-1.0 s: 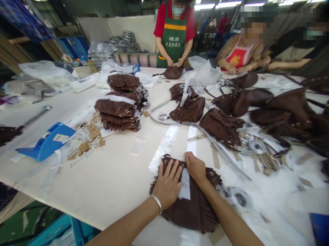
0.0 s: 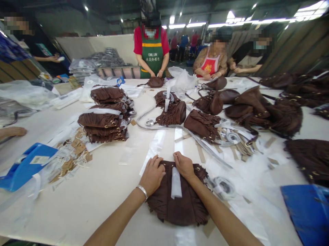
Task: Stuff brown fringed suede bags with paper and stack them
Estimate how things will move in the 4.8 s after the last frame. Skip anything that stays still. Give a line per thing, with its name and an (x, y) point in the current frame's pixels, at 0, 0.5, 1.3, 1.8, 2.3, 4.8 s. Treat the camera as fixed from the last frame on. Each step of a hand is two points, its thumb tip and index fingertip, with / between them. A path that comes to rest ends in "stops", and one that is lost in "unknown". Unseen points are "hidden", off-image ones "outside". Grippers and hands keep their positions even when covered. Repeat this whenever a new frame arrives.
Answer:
brown fringed suede bag: (179, 193) (179, 194) (181, 192) (178, 190) (178, 186) (176, 169)
coiled wrapped strap: (223, 187) (223, 187) (223, 187) (223, 187) (223, 187) (201, 143)
left hand: (163, 172)/(165, 172) (170, 167)/(165, 166) (165, 173)/(175, 166) (170, 160)/(173, 154) (185, 170)/(185, 160) (181, 167)/(181, 164)
right hand: (174, 155)/(175, 156) (174, 155)/(175, 156) (176, 154)/(175, 157) (176, 155)/(174, 156) (231, 185)/(234, 180) (203, 141)/(205, 138)

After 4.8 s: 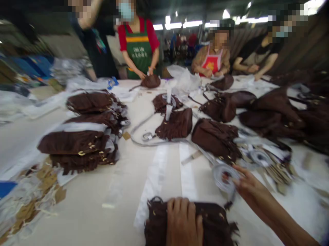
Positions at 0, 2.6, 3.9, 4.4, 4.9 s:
brown fringed suede bag: (190, 224) (197, 225) outside outside outside
left hand: (199, 220)/(198, 213) (202, 205)/(202, 203) outside outside outside
right hand: (231, 177)/(229, 167) (208, 212)/(198, 190) outside outside outside

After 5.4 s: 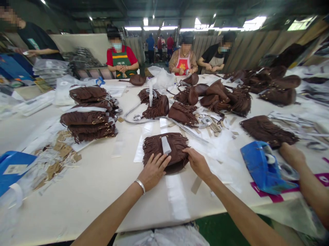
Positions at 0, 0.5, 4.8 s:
left hand: (164, 170)/(171, 158) (166, 178)/(171, 162) unknown
right hand: (190, 156)/(182, 152) (191, 159)/(184, 156) (167, 151)/(164, 142)

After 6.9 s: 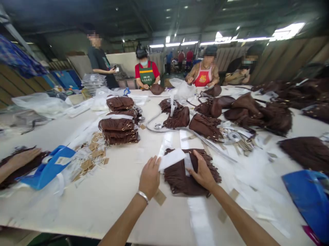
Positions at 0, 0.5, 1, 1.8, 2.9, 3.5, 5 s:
folded white stuffing paper: (172, 159) (183, 165) (187, 158) (230, 185) (194, 191) (198, 195) (214, 196)
left hand: (156, 172)/(160, 160) (168, 183)/(164, 167) (120, 174)/(120, 166) (188, 186)/(199, 177) (176, 183)/(197, 176) (187, 190)/(195, 180) (194, 194)/(200, 183)
right hand: (188, 167)/(194, 152) (194, 165)/(192, 161) (198, 161)/(196, 159) (236, 180)/(224, 173) (207, 186)/(209, 183) (208, 186)/(212, 186) (219, 196)/(218, 192)

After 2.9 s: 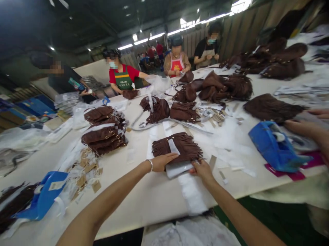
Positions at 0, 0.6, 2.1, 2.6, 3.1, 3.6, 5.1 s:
folded white stuffing paper: (179, 169) (183, 171) (192, 167) (188, 168) stops
left hand: (164, 168)/(180, 156) (173, 170)/(179, 160) (181, 172)/(184, 161) (180, 172)/(183, 162) (180, 172)/(183, 161) (179, 173)/(181, 160) (180, 173)/(183, 161)
right hand: (191, 162)/(193, 159) (191, 162)/(196, 160) (200, 166)/(199, 163) (199, 205)/(192, 195) unknown

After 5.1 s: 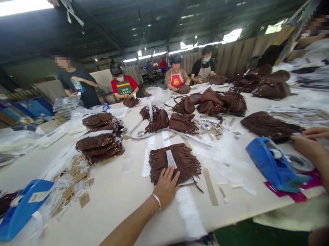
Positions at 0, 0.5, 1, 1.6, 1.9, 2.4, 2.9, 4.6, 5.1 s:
brown fringed suede bag: (174, 165) (172, 164) (171, 164) (172, 163) (172, 163) (173, 162) (171, 163) (171, 165) (167, 163)
long white paper band: (190, 213) (190, 213) (190, 213) (190, 213) (190, 213) (190, 213) (190, 213) (190, 213) (173, 168)
left hand: (177, 186)/(181, 173) (177, 186)/(181, 174) (178, 186)/(179, 172) (179, 186)/(181, 172) (179, 185)/(181, 172) (177, 187)/(180, 172) (177, 185)/(178, 171) (177, 185)/(178, 171) (172, 179)/(172, 167)

